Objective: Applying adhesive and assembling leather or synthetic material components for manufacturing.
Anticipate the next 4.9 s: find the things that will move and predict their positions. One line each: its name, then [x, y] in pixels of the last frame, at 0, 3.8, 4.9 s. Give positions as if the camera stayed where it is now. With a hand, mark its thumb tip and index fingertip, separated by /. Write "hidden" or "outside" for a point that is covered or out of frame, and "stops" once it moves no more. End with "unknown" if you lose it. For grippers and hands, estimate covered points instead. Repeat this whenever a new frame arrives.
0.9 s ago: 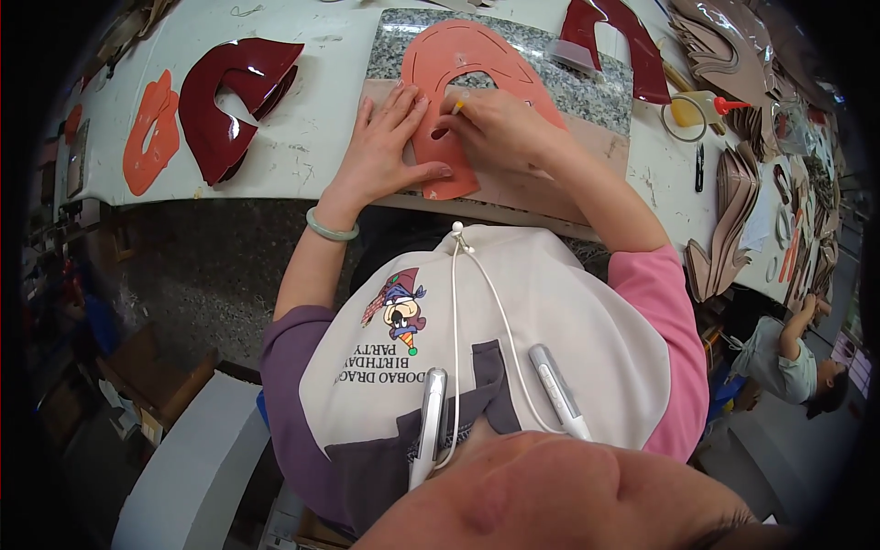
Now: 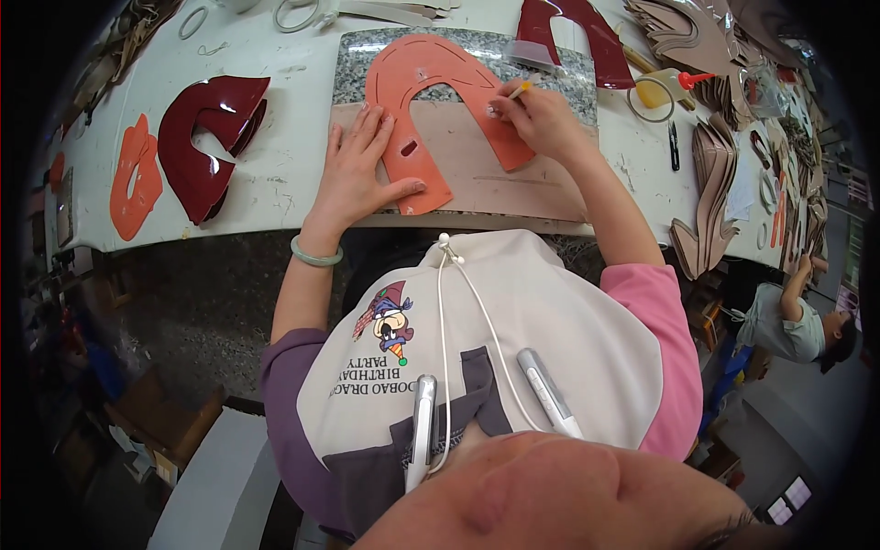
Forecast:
orange U-shaped template: [429, 62] [404, 77] [420, 74]
white and yellow marking pen: [516, 94] [368, 141] [512, 80]
left hand: [413, 181]/[393, 118] [380, 196]/[371, 148] [404, 193]/[383, 133]
right hand: [501, 99]/[499, 96] [407, 176]/[395, 166] [484, 98]/[487, 100]

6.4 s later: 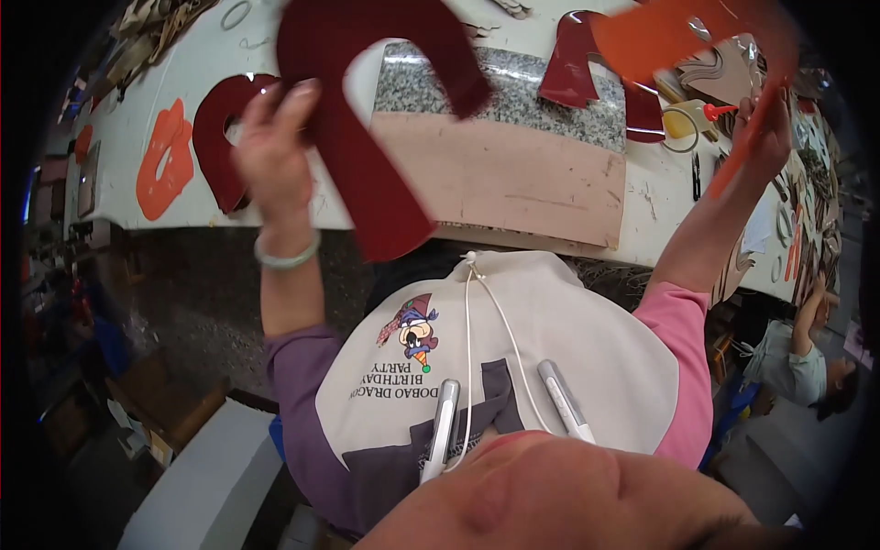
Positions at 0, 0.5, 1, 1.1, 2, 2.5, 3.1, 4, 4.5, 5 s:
orange U-shaped template: [694, 30] [440, 87] [437, 89] [438, 89] [436, 90] [438, 91] [440, 91] [452, 90] [622, 39] [433, 53]
white and yellow marking pen: hidden [510, 99] [505, 103] [503, 103] [433, 153] [433, 146] [535, 117] [501, 107] [519, 88] [538, 68]
glossy burgundy U-shaped leather piece: [344, 27] [506, 186] hidden hidden hidden hidden hidden [451, 123] [595, 90] [586, 38]
glossy burgundy U-shaped leather piece: [217, 107] [217, 107] [217, 107] [217, 107] [217, 107] [217, 107] [217, 107] [234, 105] [316, 6] [465, 103]
left hand: [298, 97]/[290, 83] [407, 178]/[396, 133] [417, 202]/[408, 143] stops
right hand: [767, 94]/[763, 74] [482, 90]/[486, 73] [481, 91]/[486, 77] [481, 88]/[486, 74] [424, 166]/[425, 165] [419, 172]/[421, 170] [511, 135]/[511, 132] [480, 112]/[505, 89] [646, 56]/[656, 52] [509, 59]/[509, 46]

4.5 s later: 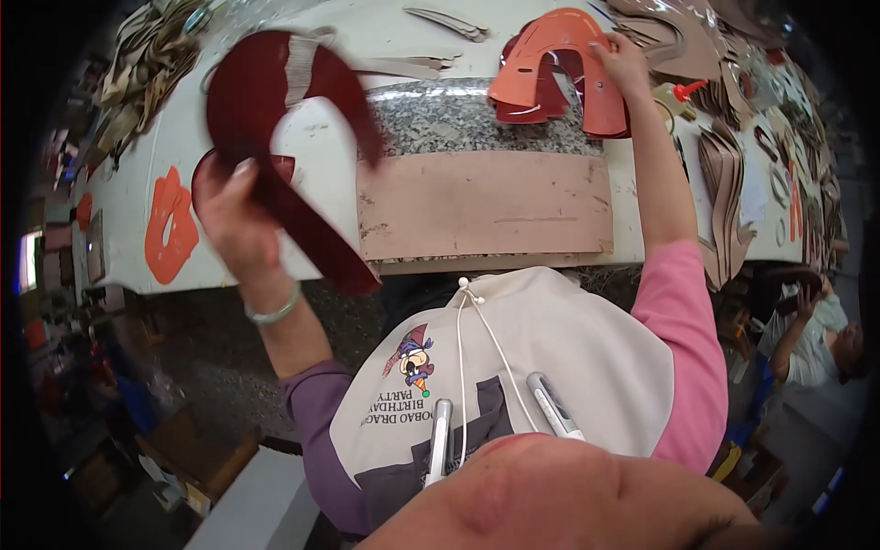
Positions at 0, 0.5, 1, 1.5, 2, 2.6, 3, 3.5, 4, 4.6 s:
orange U-shaped template: [564, 32] [385, 95] [387, 129] [374, 135] [380, 133] [388, 130] [390, 131] [392, 131] [385, 127] [580, 66]
white and yellow marking pen: [473, 108] [485, 84] [454, 122] [415, 121] [408, 118] [389, 206] [480, 126] [490, 109] [441, 116] [437, 117]
glossy burgundy U-shaped leather piece: [550, 89] [529, 40] [529, 40] [529, 40] [529, 40] [529, 40] [529, 40] [529, 40] [529, 40] hidden
glossy burgundy U-shaped leather piece: [261, 82] [482, 63] stops
glossy burgundy U-shaped leather piece: hidden [211, 186] [211, 186] [211, 186] [211, 186] [211, 186] [211, 186] [211, 186] [217, 176] [220, 121]
left hand: [242, 175]/[226, 151] [338, 191]/[314, 167] [402, 241]/[370, 182] [404, 241]/[369, 183] unknown
right hand: [591, 42]/[600, 35] [455, 83]/[454, 70] [433, 124]/[432, 107] [404, 127]/[400, 121] [390, 143]/[395, 141] [389, 217]/[385, 212] [461, 145]/[462, 146] [462, 123]/[463, 118] [419, 132]/[433, 104] [561, 19]/[548, 3]

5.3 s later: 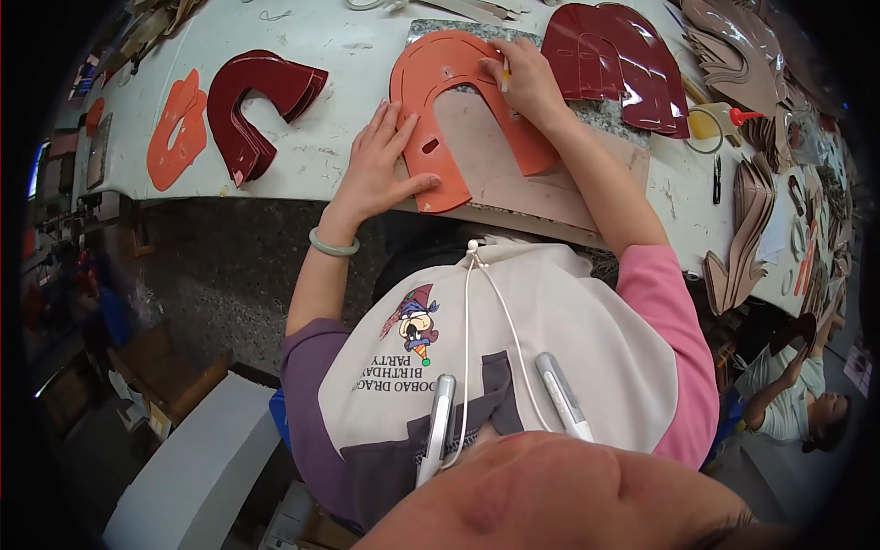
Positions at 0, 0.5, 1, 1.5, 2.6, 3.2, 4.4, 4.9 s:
orange U-shaped template: [445, 59] [443, 62] [426, 68] hidden [445, 66] [581, 3] [431, 63] [435, 70]
white and yellow marking pen: [506, 67] [498, 73] [468, 59] [442, 131] hidden [630, 36] [511, 84] [511, 94]
glossy burgundy U-shaped leather piece: hidden hidden hidden hidden hidden [573, 40] [555, 20] [555, 20]
glossy burgundy U-shaped leather piece: [242, 74] [242, 74] [242, 74] [242, 74] [242, 74] [252, 72] [450, 93] hidden
right hand: [485, 61]/[492, 45] [479, 62]/[484, 48] [447, 69]/[455, 75] [435, 143]/[437, 143] [492, 71]/[511, 55] [608, 27]/[626, 23] [488, 71]/[490, 52] [487, 80]/[490, 61]

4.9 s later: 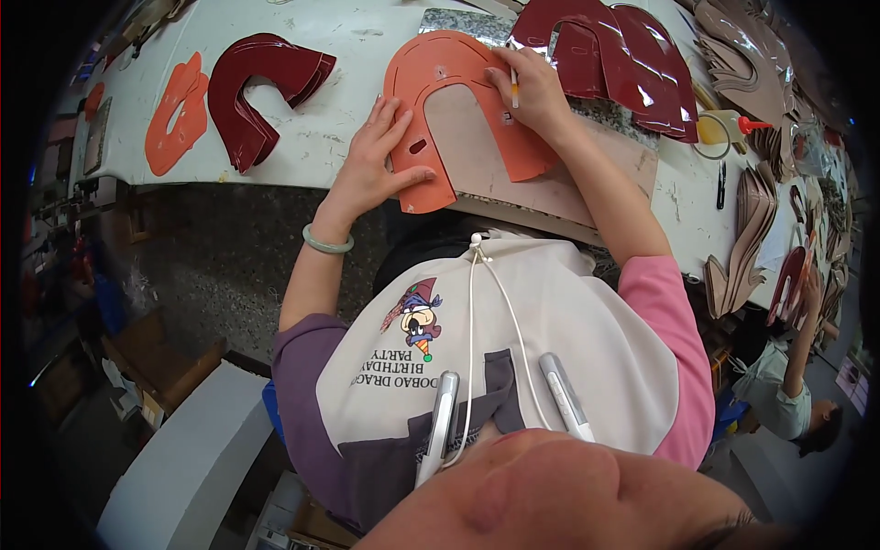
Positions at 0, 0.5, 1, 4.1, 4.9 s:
orange U-shaped template: [439, 58] [439, 58] [424, 63] [761, 72] [480, 77]
white and yellow marking pen: [514, 85] [508, 63] [466, 57] hidden [544, 114]
glossy burgundy U-shaped leather piece: [245, 58] [245, 58] [245, 58] [325, 2] hidden
right hand: [491, 69]/[495, 51] [480, 60]/[481, 52] [443, 79]/[445, 79] [797, 157]/[796, 135] [522, 99]/[531, 76]

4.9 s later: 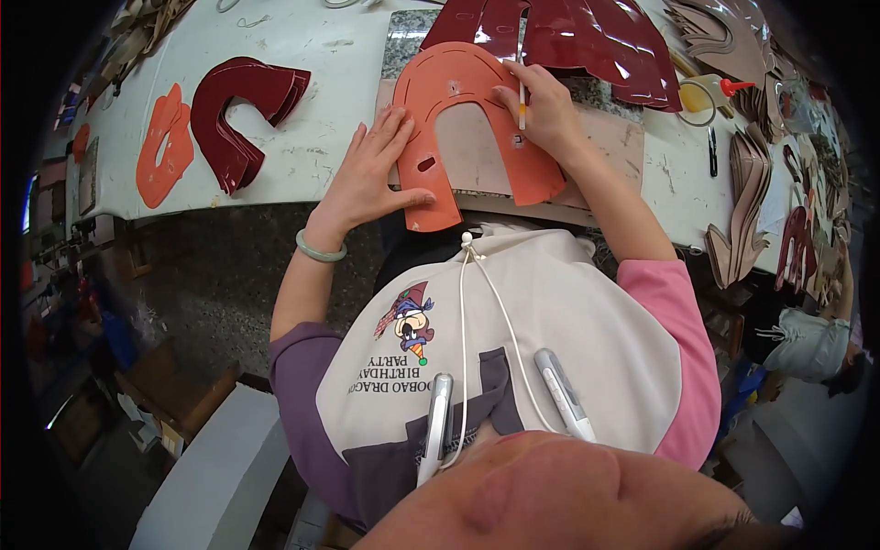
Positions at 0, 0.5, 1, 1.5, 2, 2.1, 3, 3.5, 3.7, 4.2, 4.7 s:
orange U-shaped template: [452, 73] [447, 72] [440, 73] [450, 74] [450, 75] [447, 76] [456, 69] outside outside [725, 63] [445, 61]
white and yellow marking pen: [523, 102] [533, 107] [493, 62] [436, 148] [468, 125] [545, 101] [521, 104] outside outside [531, 35] [515, 88]
glossy burgundy U-shaped leather piece: [225, 81] [225, 81] [225, 81] [225, 81] [225, 81] [225, 81] [225, 81] [220, 88] [215, 91] [397, 22] hidden
left hand: [425, 185]/[416, 121] [425, 187]/[416, 123] [431, 186]/[417, 123] [425, 182]/[418, 123] [424, 185]/[415, 125] [424, 185]/[413, 124] [431, 182]/[417, 118] [227, 118]/[200, 130] [214, 124]/[189, 135] [326, 75]/[313, 53] [419, 152]/[405, 102]
right hand: [498, 89]/[505, 64] [506, 77]/[506, 52] [463, 78]/[461, 74] [432, 160]/[432, 154] [463, 138]/[459, 136] [505, 126]/[503, 125] [505, 99]/[517, 80] outside outside [723, 41]/[714, 7] [498, 77]/[506, 54]

